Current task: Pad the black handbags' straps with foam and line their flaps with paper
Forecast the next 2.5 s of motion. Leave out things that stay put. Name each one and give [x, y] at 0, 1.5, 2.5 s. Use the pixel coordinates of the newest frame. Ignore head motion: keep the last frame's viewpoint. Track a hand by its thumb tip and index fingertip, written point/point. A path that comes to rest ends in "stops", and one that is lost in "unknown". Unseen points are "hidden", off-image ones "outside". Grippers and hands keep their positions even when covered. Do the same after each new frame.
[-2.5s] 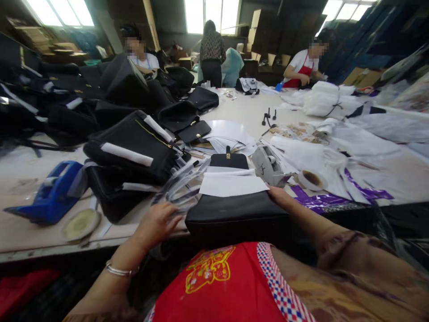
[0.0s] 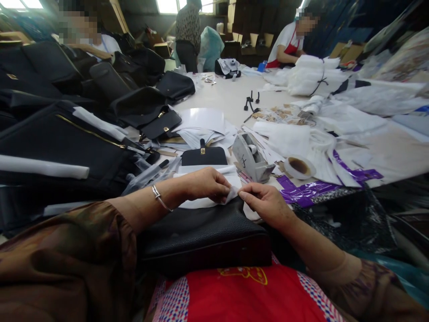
white lining paper sheet: [206, 186] [206, 185] [204, 172]
left hand: [229, 196]/[232, 198] [236, 190]/[230, 193] [222, 185]/[229, 186]
right hand: [240, 194]/[238, 197] [239, 193]/[235, 184] [223, 169]/[233, 172]

